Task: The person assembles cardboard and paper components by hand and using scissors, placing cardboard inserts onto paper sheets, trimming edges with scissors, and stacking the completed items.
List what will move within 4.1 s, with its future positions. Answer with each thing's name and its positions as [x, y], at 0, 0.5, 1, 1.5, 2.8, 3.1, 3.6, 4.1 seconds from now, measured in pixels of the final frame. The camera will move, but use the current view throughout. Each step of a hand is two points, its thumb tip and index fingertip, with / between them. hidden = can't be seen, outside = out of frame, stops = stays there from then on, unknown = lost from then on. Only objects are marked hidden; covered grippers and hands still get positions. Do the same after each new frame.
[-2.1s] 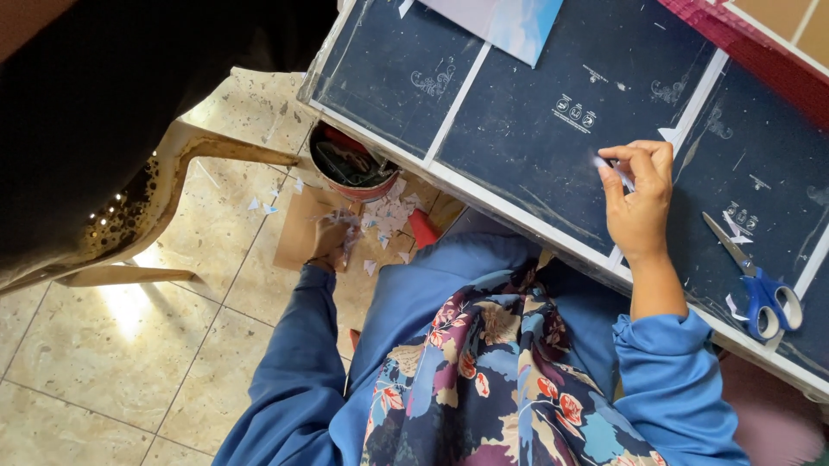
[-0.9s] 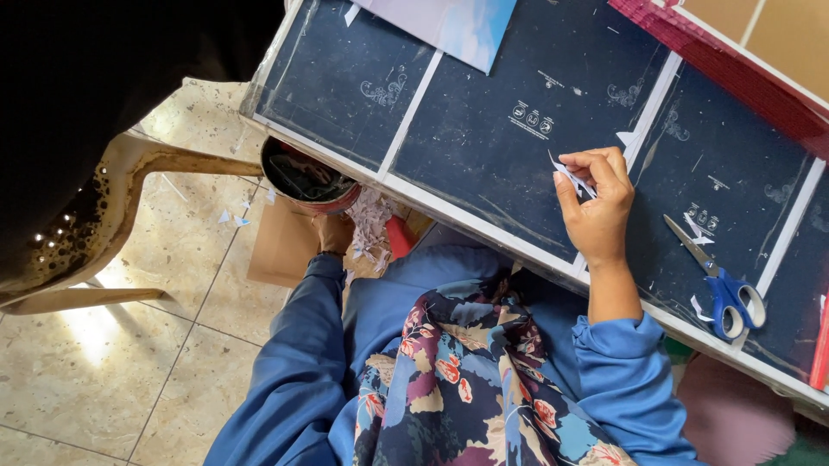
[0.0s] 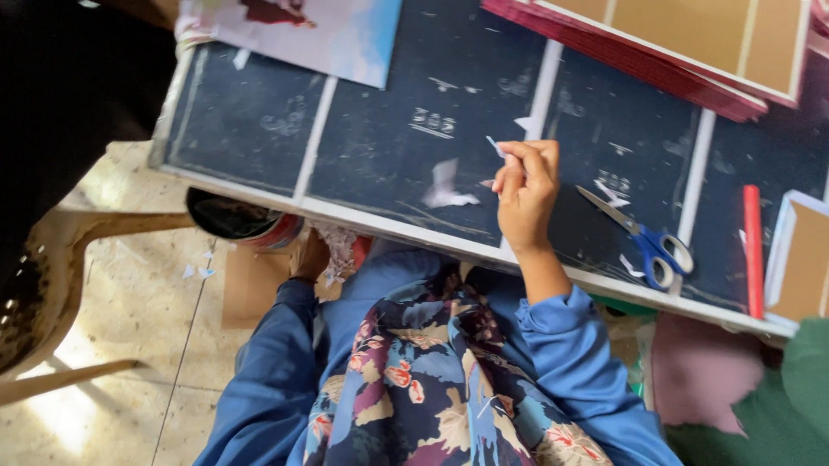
bunch of white paper scraps: [499, 149] [674, 204] [607, 196] [597, 182] [473, 187] [393, 209] [401, 213] [326, 256]
white paper offcuts: [447, 189] [447, 189] [447, 189] [447, 189] [261, 258] [300, 267] [314, 259] [310, 259]
left hand: [318, 227]/[318, 238] [339, 254]/[325, 247] [324, 274]/[306, 234] [312, 269]/[306, 260] [312, 275]/[300, 253] [346, 281]/[342, 271] [359, 263]/[356, 255] [326, 264]/[311, 239]
right hand: [518, 154]/[501, 149] [695, 199]/[690, 187] [609, 202]/[615, 201] [604, 185]/[611, 185] [484, 199]/[483, 191] [403, 221]/[394, 213] [399, 230]/[404, 223] [339, 255]/[319, 240]

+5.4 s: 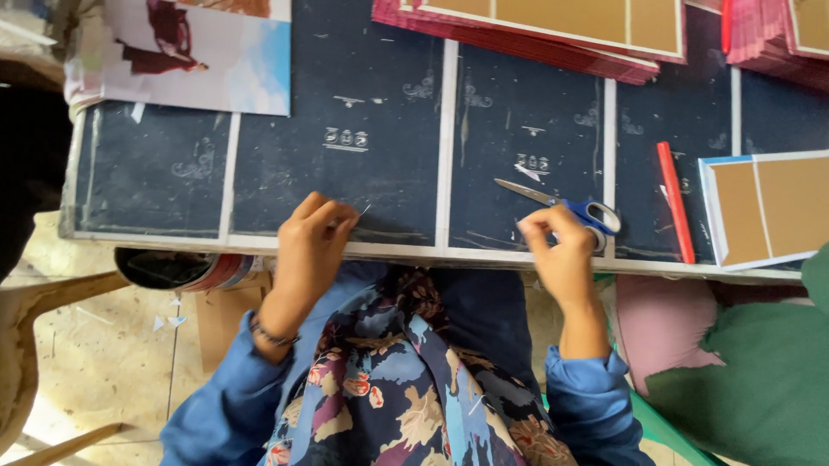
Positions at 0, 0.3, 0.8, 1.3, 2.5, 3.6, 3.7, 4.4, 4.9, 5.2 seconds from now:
left hand: [356, 221]/[353, 220] [295, 312]/[295, 320] [277, 289]/[282, 293] [299, 293]/[294, 300] [384, 286]/[472, 142] [460, 235]/[454, 218] [455, 233]/[448, 225] [267, 334]/[254, 354] [272, 329]/[279, 328] [280, 317]/[263, 325]
right hand: [523, 220]/[524, 226] [562, 212]/[577, 197] [560, 203]/[581, 200] [561, 204]/[582, 200] [392, 272]/[394, 255] [462, 225]/[456, 221] [463, 227]/[457, 223] [586, 199]/[591, 228] [585, 188]/[581, 183] [612, 179]/[600, 205]

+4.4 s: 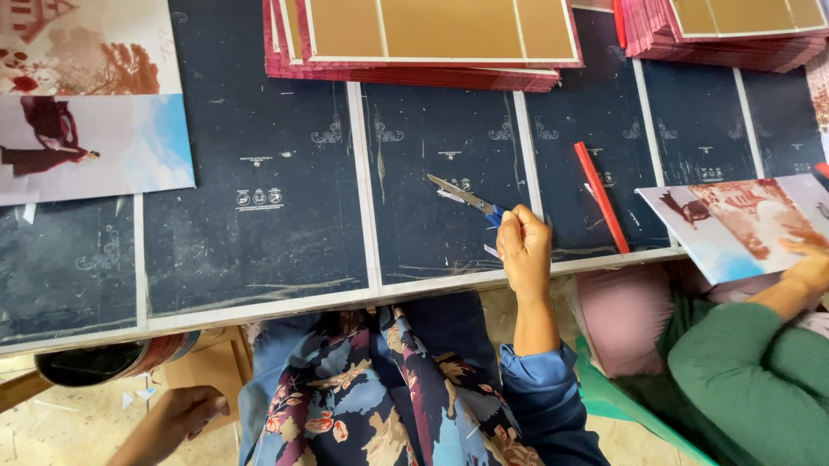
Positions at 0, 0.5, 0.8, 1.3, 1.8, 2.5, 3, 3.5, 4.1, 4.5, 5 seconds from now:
small white paper scrap: [449, 195] [449, 195] [449, 195] [449, 195] [449, 195] hidden hidden hidden [437, 173] [437, 227] hidden
left hand: [225, 399]/[214, 423] [238, 388]/[246, 384] [244, 373]/[228, 385] [216, 417]/[226, 361] [440, 213]/[444, 203] [441, 193]/[445, 187] [443, 193]/[447, 186] [436, 186]/[441, 185] [448, 178]/[445, 176] [443, 232]/[446, 229] [203, 364]/[219, 375]
right hand: [506, 213]/[516, 241] [509, 200]/[504, 196] [531, 187]/[526, 214] [494, 235]/[495, 235] [545, 216]/[545, 217] [591, 191]/[593, 192] [535, 208]/[546, 191] [516, 209]/[520, 206] [521, 205]/[530, 201] [439, 235]/[447, 233] [524, 235]/[534, 215]

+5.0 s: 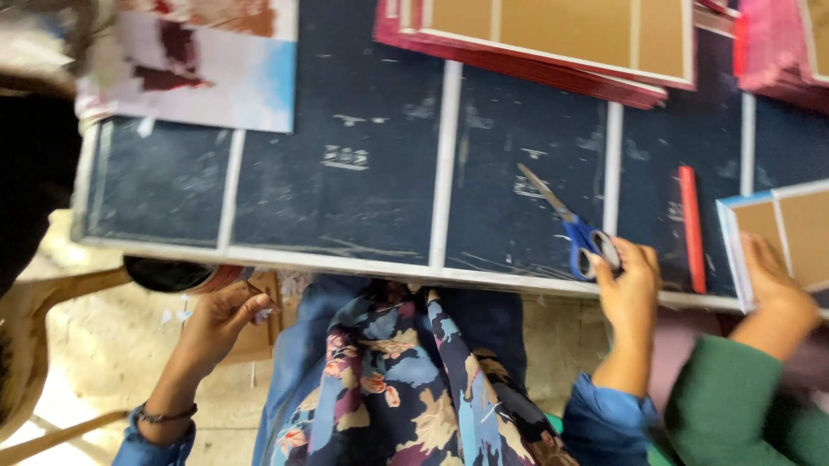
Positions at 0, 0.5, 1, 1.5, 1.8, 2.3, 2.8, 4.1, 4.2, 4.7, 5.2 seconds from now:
blue-handled scissors: [570, 221] [447, 235] [208, 270] [204, 268] [195, 271] [183, 275] hidden hidden hidden hidden hidden
left hand: [265, 297]/[275, 312] [274, 314]/[276, 306] [142, 305]/[138, 290] [171, 269]/[187, 248] [138, 265]/[157, 245] [117, 284]/[118, 271] [273, 204]/[271, 201] [357, 177]/[366, 172] stops
right hand: [595, 256]/[611, 239] [475, 266]/[490, 227] [252, 285]/[217, 246] [239, 281]/[202, 242] [183, 262]/[144, 251] [305, 270]/[297, 264] [647, 234]/[640, 266] [655, 229]/[654, 225] [646, 230]/[644, 226] [636, 233]/[632, 231] [636, 232]/[632, 232]

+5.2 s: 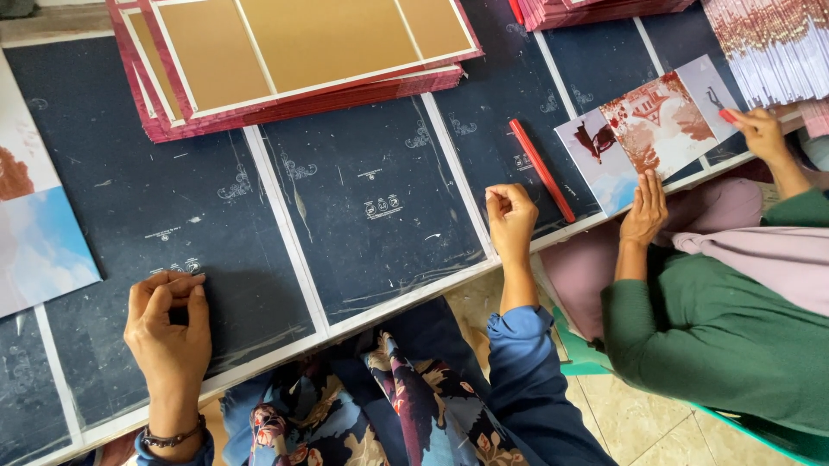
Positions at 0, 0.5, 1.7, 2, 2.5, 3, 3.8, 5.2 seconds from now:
long red folding stick: [541, 170] [541, 170] [541, 170] [541, 170] [541, 170] [541, 170] [541, 170] [468, 185]
right hand: [491, 193]/[487, 194] [491, 193]/[487, 195] [493, 194]/[487, 194] [493, 194]/[488, 195] [492, 194]/[487, 194] [493, 195]/[487, 194] [489, 195]/[488, 192] [475, 203]/[485, 197]

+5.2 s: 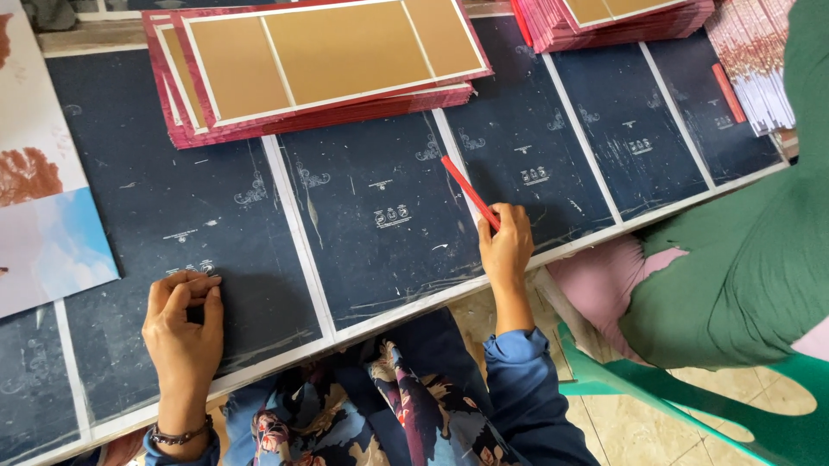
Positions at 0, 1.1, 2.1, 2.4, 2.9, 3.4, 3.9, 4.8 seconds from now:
left hand: [211, 290]/[216, 284] [211, 291]/[218, 284] [211, 290]/[217, 285] [212, 291]/[217, 285] [211, 292]/[188, 267] [229, 297]/[218, 278] [218, 305]/[210, 292] [201, 277]/[192, 261]
right hand: [482, 218]/[491, 211] [482, 219]/[491, 212] [491, 225]/[500, 208] [497, 225]/[508, 212] [527, 231]/[533, 221] [550, 230]/[555, 223] [569, 230]/[570, 224] [413, 354]/[404, 331]

